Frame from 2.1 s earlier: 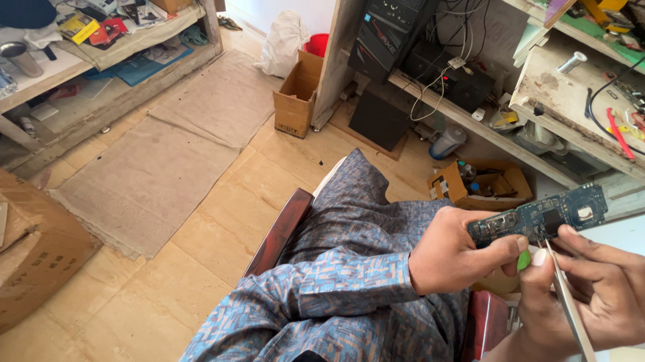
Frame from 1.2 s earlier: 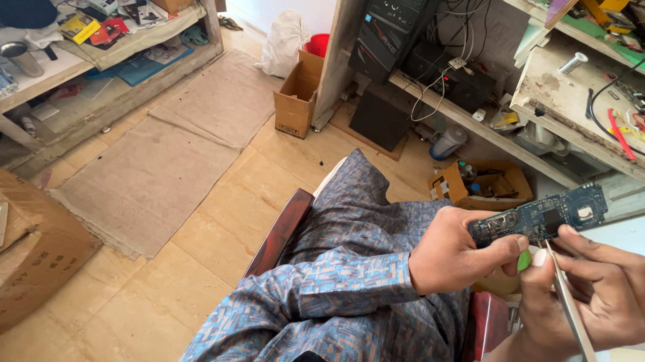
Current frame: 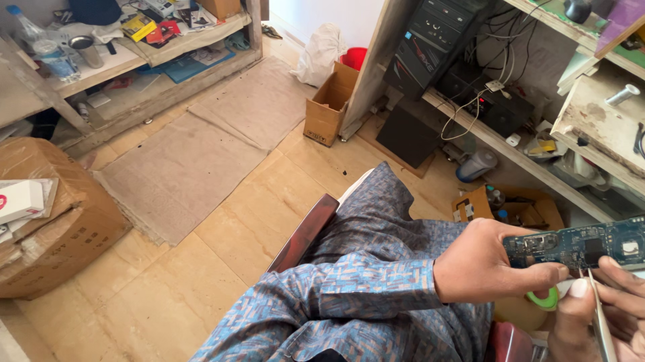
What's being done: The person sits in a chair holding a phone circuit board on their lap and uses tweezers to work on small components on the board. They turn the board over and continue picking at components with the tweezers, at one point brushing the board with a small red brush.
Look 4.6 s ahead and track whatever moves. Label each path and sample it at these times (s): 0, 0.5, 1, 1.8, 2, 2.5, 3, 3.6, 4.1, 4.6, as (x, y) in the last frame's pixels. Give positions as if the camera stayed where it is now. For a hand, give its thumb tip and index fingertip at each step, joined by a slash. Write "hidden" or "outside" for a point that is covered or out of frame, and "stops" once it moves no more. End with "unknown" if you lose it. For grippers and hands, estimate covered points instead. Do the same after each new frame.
blue phone circuit board: (577, 246) (577, 253) (578, 248) (573, 226) (572, 225) (582, 229) (560, 239) (561, 252) (573, 243) (539, 242)
metal tweezers: (603, 327) (619, 316) (624, 309) (593, 315) (594, 313) (590, 347) (584, 361) outside outside outside
left hand: (560, 277)/(554, 271) (556, 276)/(549, 283) (556, 270)/(556, 272) (561, 263)/(567, 250) (560, 265)/(565, 252) (560, 270)/(558, 259) (544, 273)/(549, 271) (534, 270)/(529, 272) (538, 265)/(553, 240) (515, 253)/(563, 230)
right hand: (572, 300)/(588, 290) (587, 302)/(609, 282) (596, 290)/(597, 267) (563, 293)/(588, 275) (566, 290)/(584, 280) (571, 298)/(586, 302) (561, 297)/(578, 297) (585, 310)/(600, 314) (576, 330)/(579, 329) outside/(567, 360)

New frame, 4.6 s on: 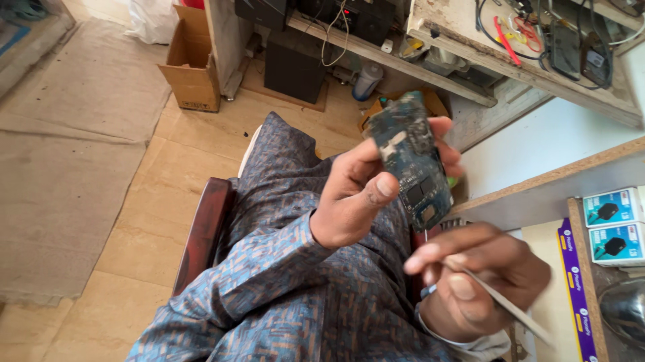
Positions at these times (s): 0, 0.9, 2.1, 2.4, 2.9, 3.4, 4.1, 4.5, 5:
blue phone circuit board: (411, 163) (436, 171) (435, 200) (434, 201) (433, 195) (427, 192) stops
metal tweezers: (502, 300) (467, 261) (486, 269) (478, 271) (484, 261) (480, 256) stops
left hand: (392, 185)/(430, 140) (409, 155)/(453, 166) (408, 186)/(452, 208) (407, 186)/(456, 203) (414, 211)/(440, 232) (420, 222)/(441, 226) (418, 217)/(433, 226) stops
right hand: (461, 273)/(461, 254) (437, 215)/(447, 214) (443, 218)/(452, 215) (430, 219)/(448, 211) (433, 211)/(452, 203) (427, 205)/(445, 196) (424, 199)/(440, 195) stops

